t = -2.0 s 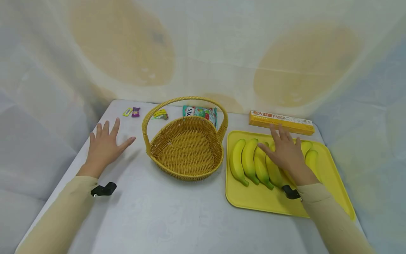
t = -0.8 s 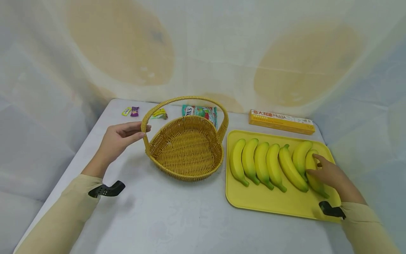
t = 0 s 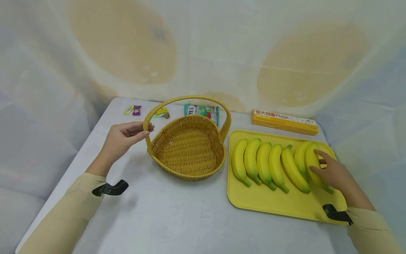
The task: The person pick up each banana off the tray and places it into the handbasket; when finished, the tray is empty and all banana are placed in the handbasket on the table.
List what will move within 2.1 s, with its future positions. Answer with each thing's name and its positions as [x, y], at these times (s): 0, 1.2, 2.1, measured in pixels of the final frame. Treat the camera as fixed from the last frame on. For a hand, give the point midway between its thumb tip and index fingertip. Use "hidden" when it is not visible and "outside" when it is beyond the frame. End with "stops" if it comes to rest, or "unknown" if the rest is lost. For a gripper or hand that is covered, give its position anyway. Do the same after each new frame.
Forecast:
yellow banana: [313, 165] [261, 160] [199, 147]
right hand: [313, 157] [259, 154] [194, 139]

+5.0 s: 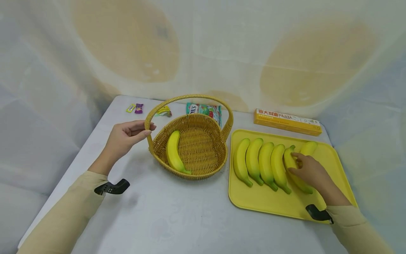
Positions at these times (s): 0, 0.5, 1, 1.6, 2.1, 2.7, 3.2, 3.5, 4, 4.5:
yellow banana: [292, 168] [292, 167] [278, 166] [236, 164] [204, 148] [191, 152] [186, 154] stops
right hand: [290, 161] [291, 160] [275, 157] [234, 156] [202, 139] [186, 144] [184, 146] [185, 145] [207, 147] [262, 149]

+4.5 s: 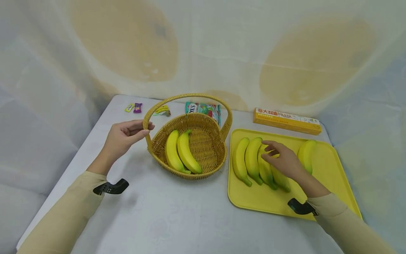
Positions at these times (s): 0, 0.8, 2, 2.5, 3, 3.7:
yellow banana: [279, 176] [277, 164] [231, 163] [204, 148] [198, 148] [196, 148]
right hand: [262, 149] [277, 154] [228, 153] [198, 137] [192, 138] [194, 139]

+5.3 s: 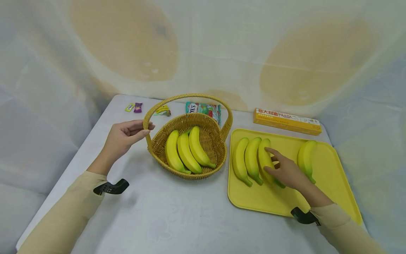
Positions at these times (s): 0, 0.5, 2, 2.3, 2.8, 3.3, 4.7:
yellow banana: [265, 162] [251, 167] [167, 150] stops
yellow banana: [251, 160] [251, 160] [251, 160] [251, 160] [251, 160] [250, 161] [223, 161]
right hand: [265, 157] [251, 160] [168, 147] [169, 146] [199, 147] [245, 152] [224, 155]

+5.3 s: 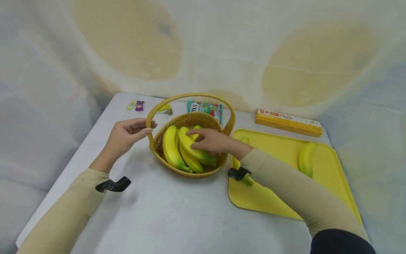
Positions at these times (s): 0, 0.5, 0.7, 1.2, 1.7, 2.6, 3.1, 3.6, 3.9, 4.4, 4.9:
yellow banana: [192, 147] [184, 149] stops
yellow banana: [237, 162] [237, 162] [237, 162] [237, 162] [240, 161] [254, 161] [221, 150] [200, 142] [197, 144] stops
right hand: [188, 141] [182, 142] [183, 141] [209, 145] [241, 155] [253, 157] [222, 143] [199, 134] [196, 138] [195, 139] [218, 145]

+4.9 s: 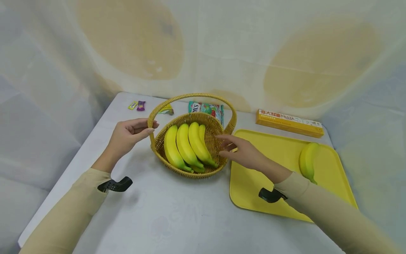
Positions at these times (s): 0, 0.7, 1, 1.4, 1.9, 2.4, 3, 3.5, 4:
yellow banana: [307, 162] [307, 161] [305, 162] [293, 160] [268, 161] [230, 153] [209, 140] stops
right hand: [219, 145] [302, 152] [304, 155] [292, 153] [269, 155] [229, 147] [208, 132] [207, 136] [211, 138]

